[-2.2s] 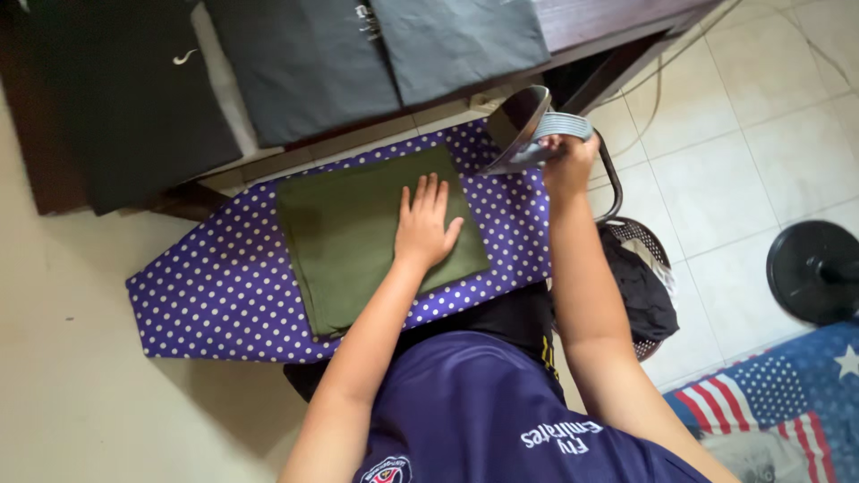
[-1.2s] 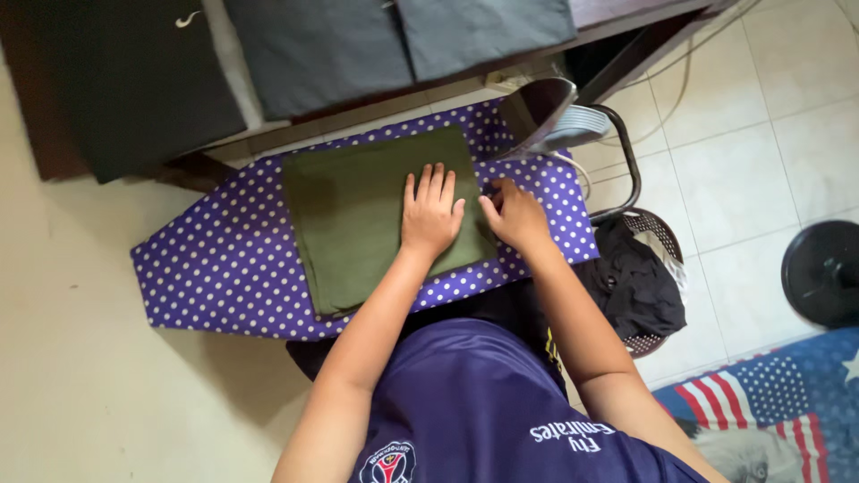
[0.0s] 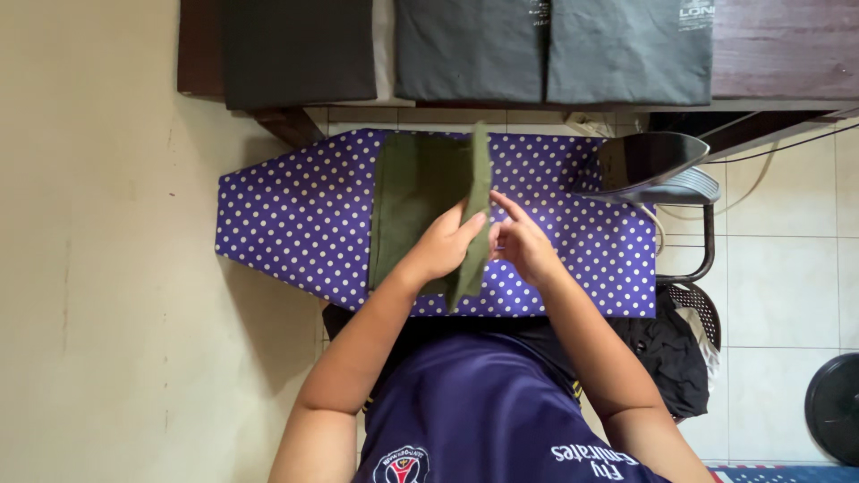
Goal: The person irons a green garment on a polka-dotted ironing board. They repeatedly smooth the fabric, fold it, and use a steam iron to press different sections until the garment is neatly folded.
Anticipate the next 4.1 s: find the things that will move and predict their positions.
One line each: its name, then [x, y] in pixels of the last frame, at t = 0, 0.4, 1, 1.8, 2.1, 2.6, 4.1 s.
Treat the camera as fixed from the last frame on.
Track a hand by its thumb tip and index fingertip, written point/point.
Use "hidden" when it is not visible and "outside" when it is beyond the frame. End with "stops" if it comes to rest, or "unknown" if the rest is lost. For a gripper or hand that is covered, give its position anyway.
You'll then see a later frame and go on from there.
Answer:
folded olive green garment: [443, 212] [469, 197] [467, 206] [463, 223] [457, 217] stops
left hand: [482, 215]/[489, 189] [419, 194]/[469, 198] [366, 188]/[398, 185] [377, 235]/[373, 253] [369, 168]/[371, 169] [361, 146]/[361, 154] [396, 196]/[351, 172]
right hand: [503, 221]/[488, 193] [531, 212]/[492, 220] [546, 231]/[542, 200] [544, 246]/[573, 238] [478, 234]/[497, 193] [476, 188]/[516, 143] [479, 246]/[500, 206]

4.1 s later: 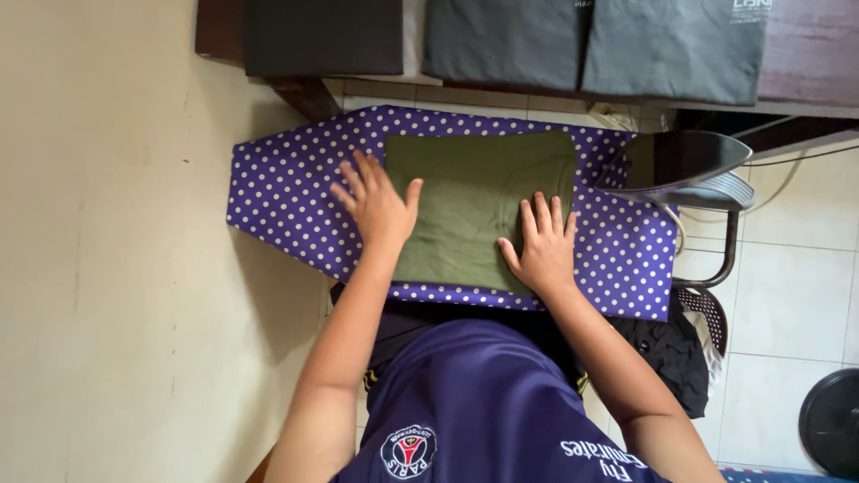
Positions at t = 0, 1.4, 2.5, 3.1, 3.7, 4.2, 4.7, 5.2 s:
blue and white steam iron: [689, 172] [689, 172] [452, 201] [450, 181] [436, 159] [450, 192] [448, 235] [442, 240]
left hand: [420, 183]/[375, 155] [505, 189]/[489, 145] [383, 192]/[339, 159] [389, 187]/[359, 152] [399, 182]/[375, 150] [395, 177]/[390, 157] [395, 180]/[393, 159] unknown
right hand: [501, 240]/[527, 201] [680, 191]/[700, 182] [433, 188]/[454, 181] [439, 159]/[453, 156] [416, 133]/[434, 135] [434, 159]/[446, 165] [422, 244]/[441, 238] [417, 259]/[437, 249]

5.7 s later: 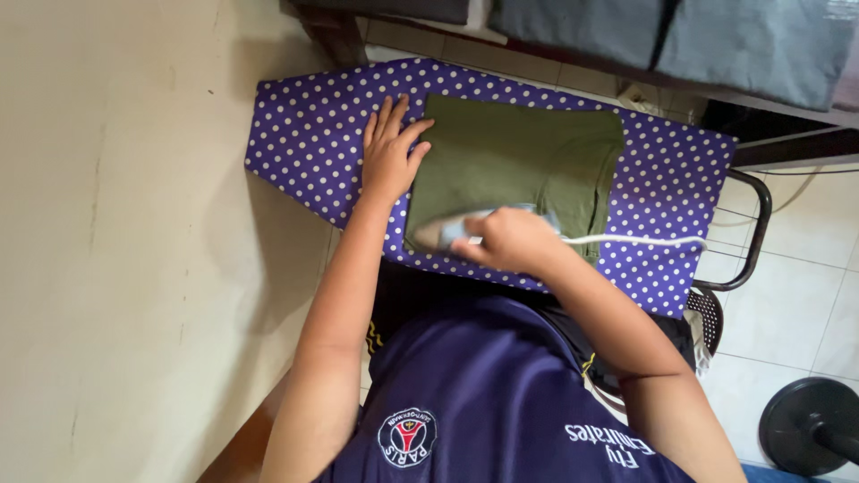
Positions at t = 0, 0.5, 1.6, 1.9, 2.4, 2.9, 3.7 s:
blue and white steam iron: [486, 232] [484, 215] [487, 140] [514, 136] [606, 155] [526, 230] [505, 235]
left hand: [428, 146]/[429, 123] [424, 138]/[428, 117] [418, 164]/[418, 101] [417, 162]/[434, 116] [470, 168]/[441, 124] [449, 179]/[465, 149] [429, 155]/[466, 157]
right hand: [455, 249]/[471, 239] [459, 230]/[474, 221] [460, 112]/[475, 113] [498, 105]/[517, 110] [612, 108]/[624, 129] [499, 239]/[515, 232] [478, 250]/[499, 243]

